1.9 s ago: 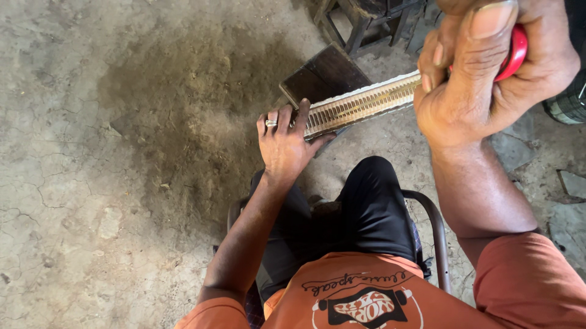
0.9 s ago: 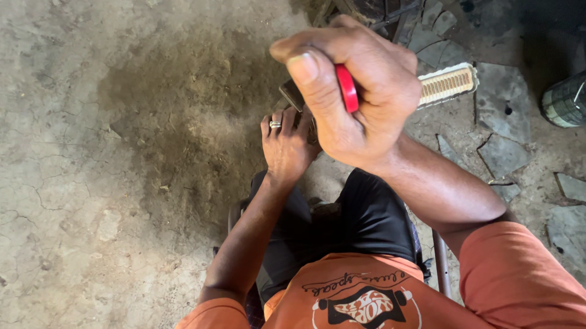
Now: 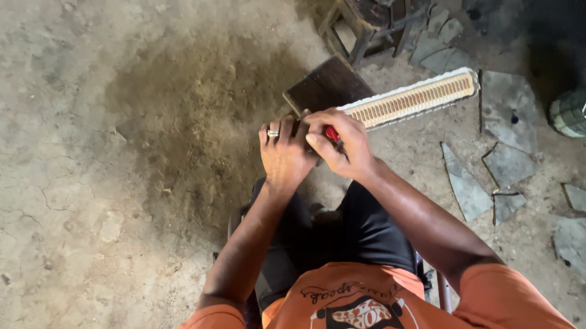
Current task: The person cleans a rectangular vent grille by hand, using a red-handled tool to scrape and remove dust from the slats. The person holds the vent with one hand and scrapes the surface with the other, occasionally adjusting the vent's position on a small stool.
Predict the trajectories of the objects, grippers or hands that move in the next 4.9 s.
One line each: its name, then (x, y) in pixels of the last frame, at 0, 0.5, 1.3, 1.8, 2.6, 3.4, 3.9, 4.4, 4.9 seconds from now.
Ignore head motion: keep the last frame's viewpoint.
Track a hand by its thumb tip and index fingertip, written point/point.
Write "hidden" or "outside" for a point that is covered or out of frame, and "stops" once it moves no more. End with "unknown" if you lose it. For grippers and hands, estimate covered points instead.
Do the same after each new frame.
left hand: (319, 138)/(307, 111) (323, 144)/(305, 115) (321, 143)/(309, 116) (329, 146)/(306, 113) (331, 146)/(306, 111) (335, 147)/(312, 111) (327, 144)/(309, 114) (333, 147)/(313, 116) (335, 148)/(314, 113)
right hand: (314, 133)/(316, 121) (316, 107)/(313, 113) (310, 113)/(310, 117) (305, 92)/(313, 100) (323, 74)/(325, 83) (343, 87)/(343, 91) (314, 105)/(312, 105) (314, 100)/(316, 100) (341, 92)/(338, 93)

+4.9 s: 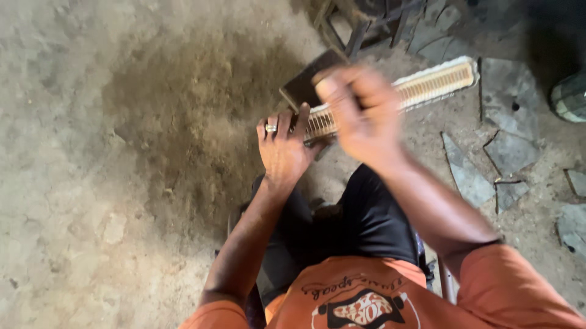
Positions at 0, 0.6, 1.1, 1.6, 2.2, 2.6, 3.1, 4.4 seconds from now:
left hand: (329, 142)/(306, 107) (317, 134)/(304, 112) (332, 144)/(307, 110) (324, 141)/(304, 110) (325, 139)/(303, 107) (316, 133)/(302, 116) (325, 139)/(304, 106) (332, 141)/(304, 108)
right hand: (328, 85)/(326, 86) (303, 105)/(302, 103) (309, 86)/(312, 88) (309, 95)/(308, 93) (313, 93)/(313, 93) (301, 114)/(301, 111) (311, 85)/(311, 80) (491, 35)/(447, 44)

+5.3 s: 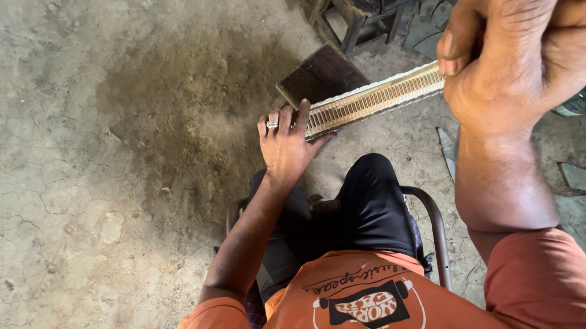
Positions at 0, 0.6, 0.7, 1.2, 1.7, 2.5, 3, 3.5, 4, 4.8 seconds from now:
right hand: outside/(466, 53) (524, 5)/(478, 38) outside/(483, 27) outside/(481, 9) (429, 22)/(399, 27) (312, 100)/(305, 93) (366, 29)/(352, 35) (311, 69)/(305, 67) (342, 54)/(336, 56) (317, 84)/(311, 81)

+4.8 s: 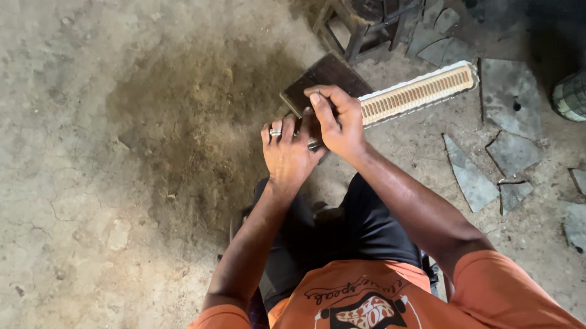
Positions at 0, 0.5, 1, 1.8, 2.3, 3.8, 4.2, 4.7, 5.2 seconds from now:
right hand: (316, 96)/(310, 93) (308, 84)/(305, 82) (321, 79)/(316, 78) (321, 86)/(317, 84) (335, 75)/(328, 72) (310, 98)/(305, 95) (359, 57)/(350, 58) (319, 77)/(317, 76) (306, 105)/(302, 102)

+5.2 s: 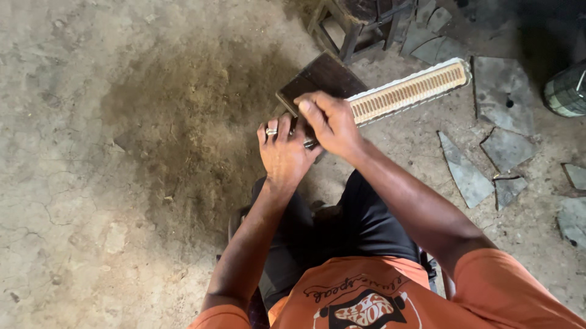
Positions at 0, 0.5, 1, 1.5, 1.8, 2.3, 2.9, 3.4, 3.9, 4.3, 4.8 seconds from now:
long rectangular slatted vent grille: (368, 107) (365, 103) (364, 106) (366, 106) (368, 107) (368, 107) (365, 108) (362, 96) (367, 99) (362, 104) (359, 97)
red-handled thin scraping tool: hidden (378, 68) (436, 61) (434, 65) (431, 70) (375, 87) (335, 98) (317, 104) (341, 78) (332, 103) (311, 106)
left hand: (322, 140)/(303, 114) (328, 138)/(300, 107) (328, 142)/(302, 110) (329, 141)/(302, 109) (330, 141)/(303, 109) (330, 142)/(304, 109) (325, 144)/(301, 114) (327, 131)/(302, 88) (352, 92)/(345, 52) (340, 108)/(337, 83) (319, 113)/(313, 93)
right hand: (305, 103)/(300, 100) outside/(410, 23) outside/(463, 30) outside/(471, 48) outside/(465, 35) (418, 18)/(397, 27) (311, 115)/(305, 100) (338, 132)/(337, 86) (341, 132)/(350, 92) (335, 141)/(344, 96) (331, 131)/(347, 95)

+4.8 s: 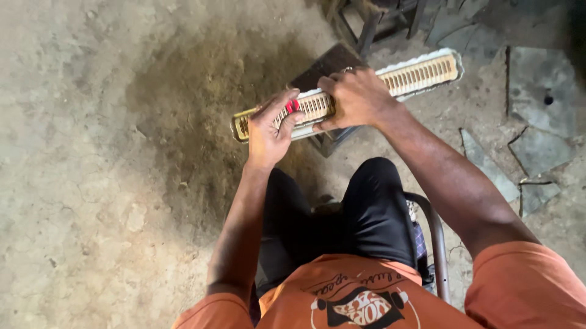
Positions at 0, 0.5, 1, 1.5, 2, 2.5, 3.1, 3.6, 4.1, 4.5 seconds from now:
long rectangular slatted vent grille: (348, 96) (356, 91) (360, 95) (363, 94) stops
red-handled thin scraping tool: (292, 106) (298, 94) (304, 86) (314, 96) (322, 90) (311, 91) (314, 92) (325, 88) (308, 82) (317, 93)
left hand: (301, 114)/(294, 93) (304, 101)/(300, 74) (315, 96)/(305, 64) (319, 103)/(317, 80) (326, 102)/(325, 70) (319, 98)/(313, 70) (320, 101)/(317, 77) (333, 96)/(333, 67) (318, 93)/(307, 62) (324, 101)/(322, 76)
right hand: (319, 131)/(336, 94) (329, 125)/(344, 87) (334, 129)/(352, 91) stops

